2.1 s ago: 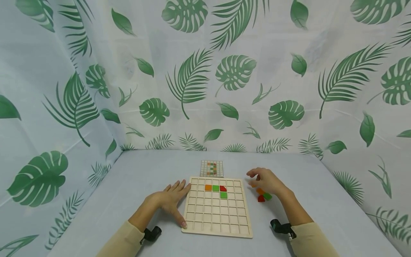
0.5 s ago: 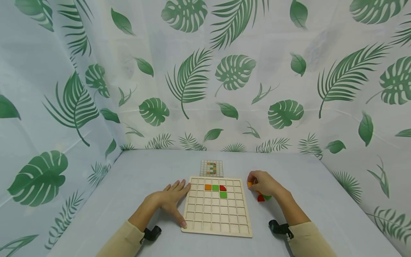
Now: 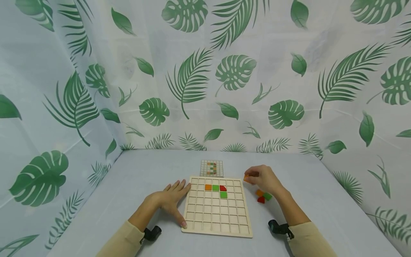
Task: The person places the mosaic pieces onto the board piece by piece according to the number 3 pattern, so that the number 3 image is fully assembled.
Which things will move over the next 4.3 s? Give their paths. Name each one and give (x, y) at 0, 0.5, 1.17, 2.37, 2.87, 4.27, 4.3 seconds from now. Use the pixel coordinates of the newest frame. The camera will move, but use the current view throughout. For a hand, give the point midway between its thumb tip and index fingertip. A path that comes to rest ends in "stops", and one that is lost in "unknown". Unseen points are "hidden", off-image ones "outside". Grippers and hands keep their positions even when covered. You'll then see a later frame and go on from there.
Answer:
orange square tile: (246, 177) (240, 175) (228, 182) (223, 200) stops
right hand: (252, 177) (247, 172) (234, 180) (230, 199) (231, 201) (242, 173) (243, 172)

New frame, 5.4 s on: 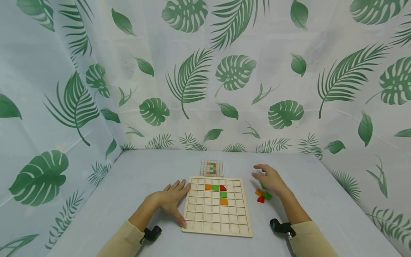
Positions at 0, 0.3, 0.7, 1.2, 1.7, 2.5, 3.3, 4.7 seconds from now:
green square tile: hidden hidden hidden (260, 181) (259, 182) (256, 174) (234, 169) (217, 191)
right hand: (259, 170) (261, 172) (264, 176) (263, 180) (263, 182) (260, 173) (240, 167) (224, 189)

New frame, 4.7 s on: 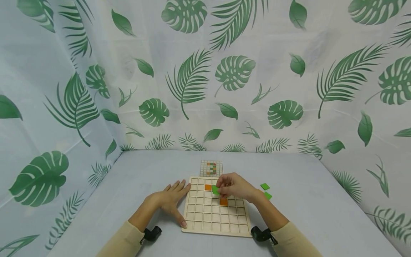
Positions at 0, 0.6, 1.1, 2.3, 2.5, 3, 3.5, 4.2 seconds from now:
green square tile: (216, 191) (217, 201) stops
right hand: (224, 190) (224, 200) (225, 201) (224, 202) (224, 202) (227, 192) (247, 178) (259, 180)

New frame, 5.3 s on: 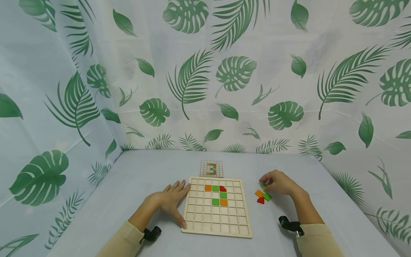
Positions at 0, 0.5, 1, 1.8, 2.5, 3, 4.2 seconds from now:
green square tile: (264, 186) (264, 188) (264, 185) (250, 173) (232, 181) (224, 197) (224, 209)
right hand: (268, 186) (270, 189) (269, 186) (256, 172) (238, 180) (232, 196) (230, 208)

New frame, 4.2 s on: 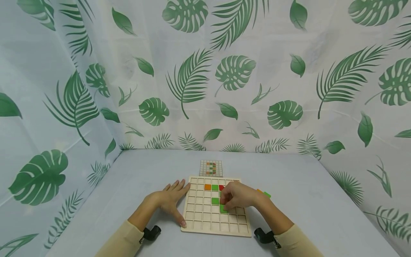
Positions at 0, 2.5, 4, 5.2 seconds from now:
red quarter-circle tile: hidden (260, 198) (253, 179) (233, 189)
right hand: (230, 207) (267, 200) (255, 182) (238, 187)

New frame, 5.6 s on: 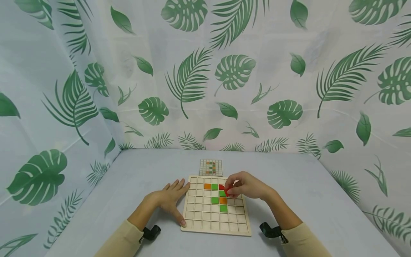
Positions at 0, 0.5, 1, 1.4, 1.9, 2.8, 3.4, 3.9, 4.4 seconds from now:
red quarter-circle tile: (227, 192) (225, 204) (223, 215) stops
right hand: (233, 191) (232, 203) (231, 212) (233, 214) (232, 215) (230, 216) (230, 204) (242, 177) (250, 174)

